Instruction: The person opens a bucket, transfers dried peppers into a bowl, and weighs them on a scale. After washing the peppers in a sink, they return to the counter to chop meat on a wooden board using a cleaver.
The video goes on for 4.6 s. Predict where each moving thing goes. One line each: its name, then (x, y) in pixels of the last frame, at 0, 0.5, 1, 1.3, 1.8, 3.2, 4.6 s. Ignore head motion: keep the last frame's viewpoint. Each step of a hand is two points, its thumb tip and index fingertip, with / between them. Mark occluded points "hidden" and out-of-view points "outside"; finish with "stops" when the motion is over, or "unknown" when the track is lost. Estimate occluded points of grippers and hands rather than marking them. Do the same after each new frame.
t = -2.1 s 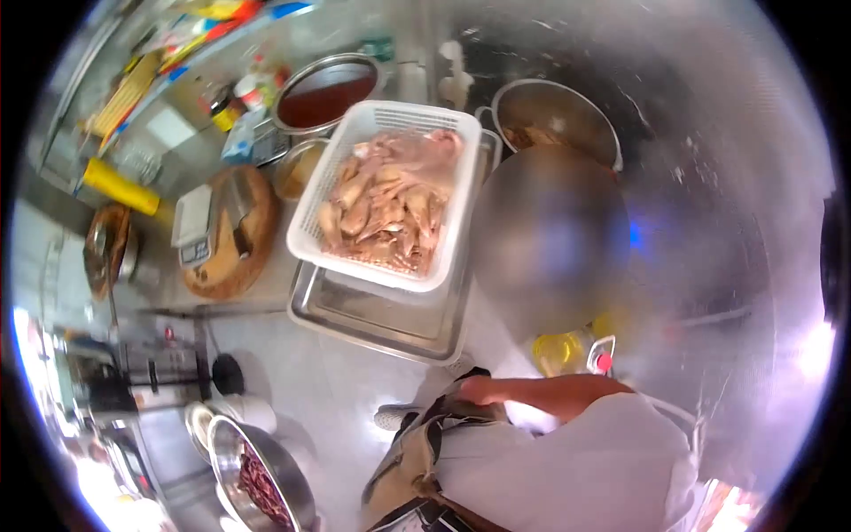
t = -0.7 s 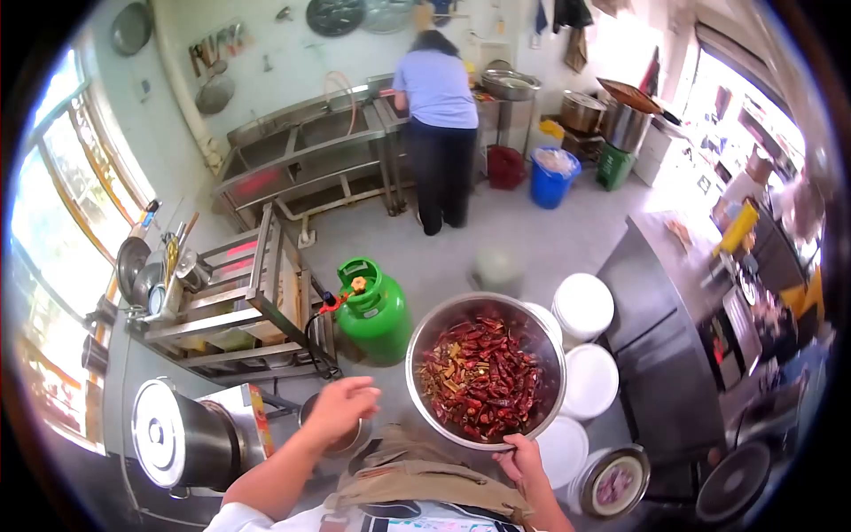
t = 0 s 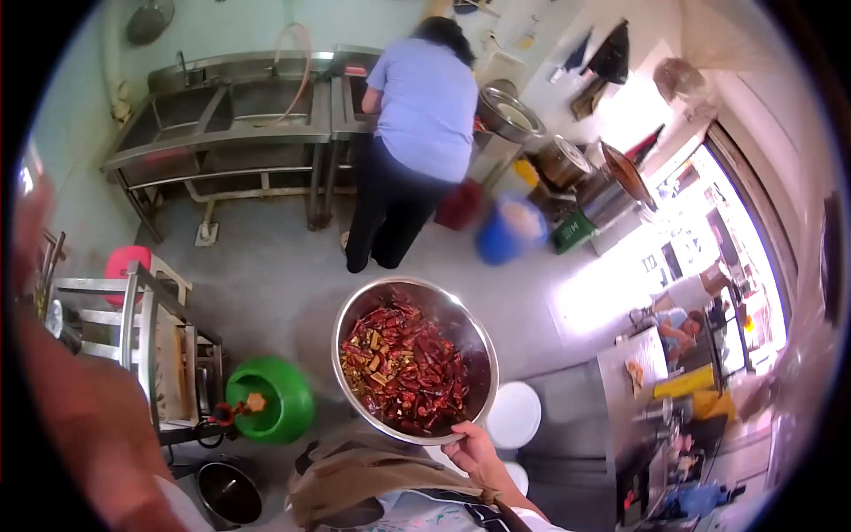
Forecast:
steel bowl of dried red peppers: (415, 359) (503, 237) (533, 198) (528, 205) (537, 185) (531, 151) (549, 159)
curved steel faucet spout: hidden hidden hidden (503, 29) (503, 29) (504, 29) (514, 52)
left hand: (280, 453)/(170, 312) (419, 171)/(406, 162) (526, 72)/(527, 60) (525, 145)/(516, 138) (509, 162)/(496, 156) (561, 70)/(544, 62) (541, 168)/(522, 165)
right hand: (455, 425)/(449, 422) (531, 284)/(527, 280) (542, 230)/(539, 230) (548, 242)/(543, 241) (580, 216)/(569, 214) (562, 181)/(557, 182) (575, 180)/(563, 181)

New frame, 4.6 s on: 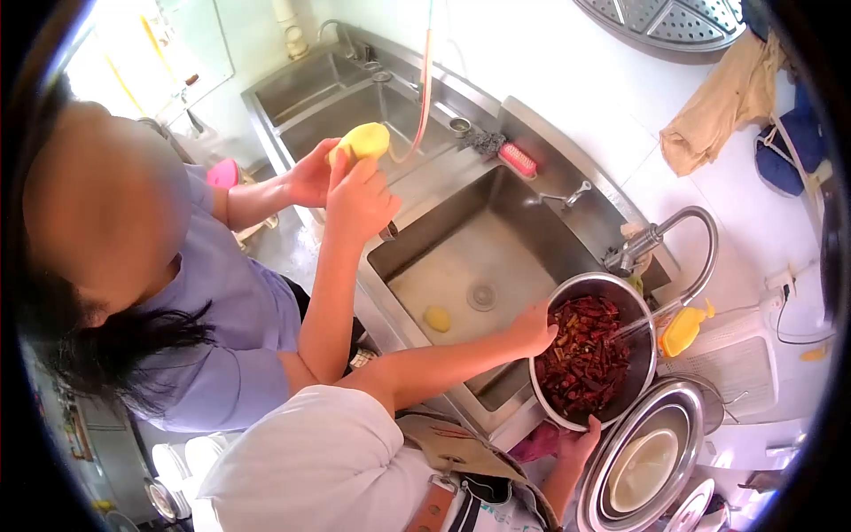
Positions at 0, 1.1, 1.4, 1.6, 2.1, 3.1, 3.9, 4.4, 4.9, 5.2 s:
steel bowl of dried red peppers: (593, 351) (584, 359) (591, 356) (592, 356) (603, 352) (601, 351) (601, 351) (608, 358) stops
left hand: (554, 325)/(548, 303) (534, 346)/(533, 340) (539, 353)/(538, 348) (540, 358)/(540, 354) (558, 358)/(551, 354) (554, 310)/(560, 314) (560, 293)/(571, 302) (559, 353)/(563, 342) (568, 352)/(563, 344) (567, 352)/(561, 350)
right hand: (594, 416)/(589, 403) (594, 421)/(586, 410) (601, 422)/(592, 416) (591, 435)/(581, 431) (600, 423)/(594, 416) (559, 448)/(547, 443) (540, 474)/(533, 468) (590, 520)/(584, 515) (569, 519)/(558, 509) (541, 499)/(529, 493)

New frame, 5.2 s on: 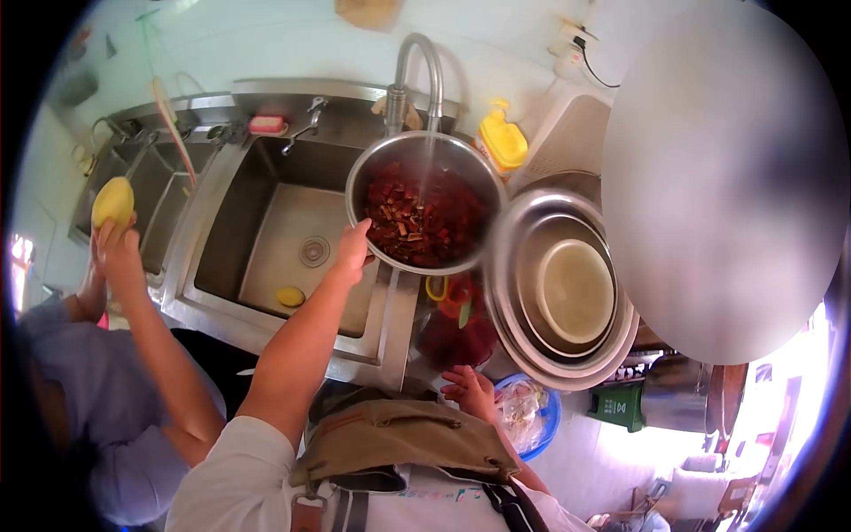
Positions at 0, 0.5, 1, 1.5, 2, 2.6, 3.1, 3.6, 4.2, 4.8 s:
left hand: (365, 223)/(366, 226) (343, 425)/(343, 424) outside/(365, 527) (237, 529)/(244, 527) outside outside outside unknown
right hand: (469, 368)/(457, 369) (446, 400)/(448, 398) (363, 477)/(361, 466) outside/(253, 524) (197, 528)/(197, 520) outside outside unknown

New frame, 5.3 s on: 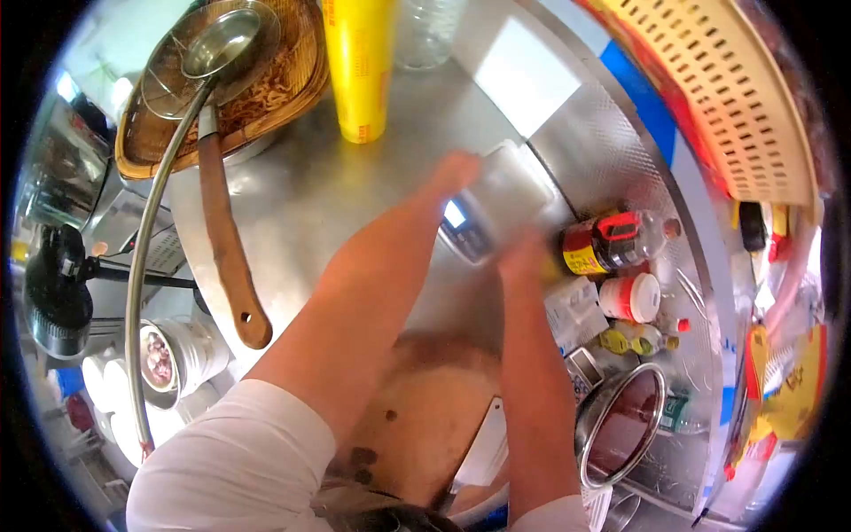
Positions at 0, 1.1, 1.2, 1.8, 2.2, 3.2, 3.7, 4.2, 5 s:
digital kitchen scale: (495, 202) (481, 174) stops
white and blue plastic bag: (573, 314) (573, 314) (573, 314) (576, 327) (575, 309) (558, 324) stops
left hand: (475, 168)/(471, 168) (429, 422)/(440, 399) (412, 434)/(421, 414) (554, 374)/(565, 328) (546, 340)/(560, 300) outside outside outside outside
right hand: (520, 222)/(521, 219) (441, 515)/(459, 506) (434, 526)/(450, 513) outside outside unknown

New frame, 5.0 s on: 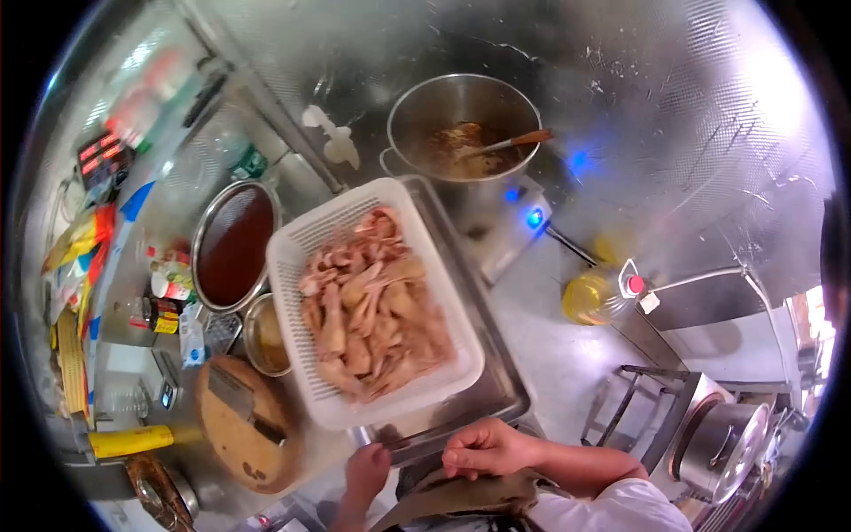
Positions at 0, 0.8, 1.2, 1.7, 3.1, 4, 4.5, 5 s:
cleaver with a dark handle: (235, 398) (235, 398) (235, 398) (235, 398) (235, 398) (235, 398) (232, 391) (247, 373)
pale yellow colander of raw meat: hidden hidden outside outside outside outside (245, 515) (217, 450)
left hand: (386, 454)/(381, 449) (437, 484)/(413, 486) (502, 496)/(491, 491) (453, 527)/(454, 523) outside outside outside (231, 483)/(230, 478)
right hand: (449, 457)/(452, 470) (553, 382)/(562, 387) (535, 323)/(535, 327) (460, 330)/(450, 321) (380, 529)/(381, 522) (327, 528)/(327, 520) (253, 450)/(252, 443) (261, 424)/(246, 400)

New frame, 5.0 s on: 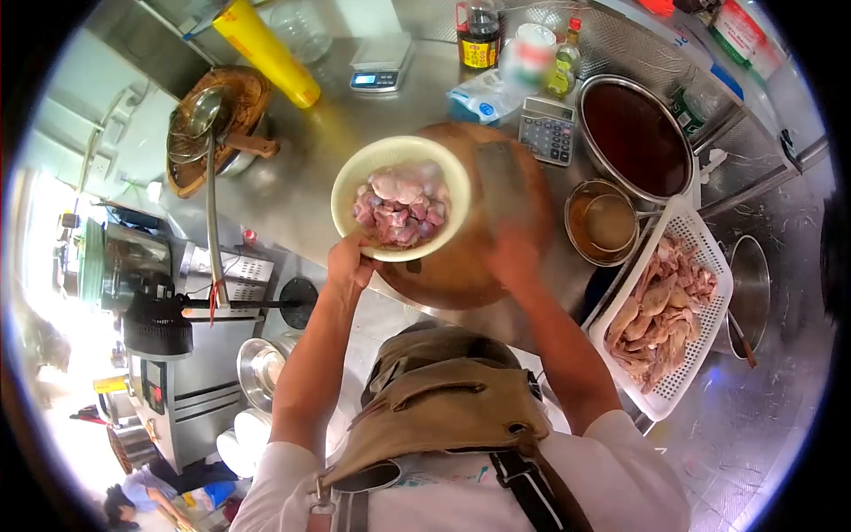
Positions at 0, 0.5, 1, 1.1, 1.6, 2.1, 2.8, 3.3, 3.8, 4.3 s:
cleaver with a dark handle: (501, 189) (509, 198) (493, 204) (492, 205) (511, 218) (512, 210) (464, 193) (463, 192) (464, 194) (478, 194)
pale yellow colander of raw meat: (400, 198) (332, 165) (329, 173) stops
piece of raw meat: hidden hidden hidden hidden hidden (441, 227) (432, 221) stops
left hand: (363, 238)/(367, 230) (310, 203)/(315, 196) (315, 213)/(316, 211) (313, 217)/(308, 210) (337, 161)/(337, 157) (436, 241)/(428, 244) (434, 217)/(436, 211) (431, 213)/(430, 206) (430, 219)/(431, 211) (425, 223)/(429, 211)
right hand: (487, 248)/(508, 218) (498, 243)/(521, 214) (476, 249)/(492, 222) (479, 252)/(494, 224) (495, 268)/(510, 243) (507, 265)/(517, 242) (452, 229)/(459, 233) (435, 230)/(445, 235) (436, 237)/(441, 235) (449, 220)/(456, 226)

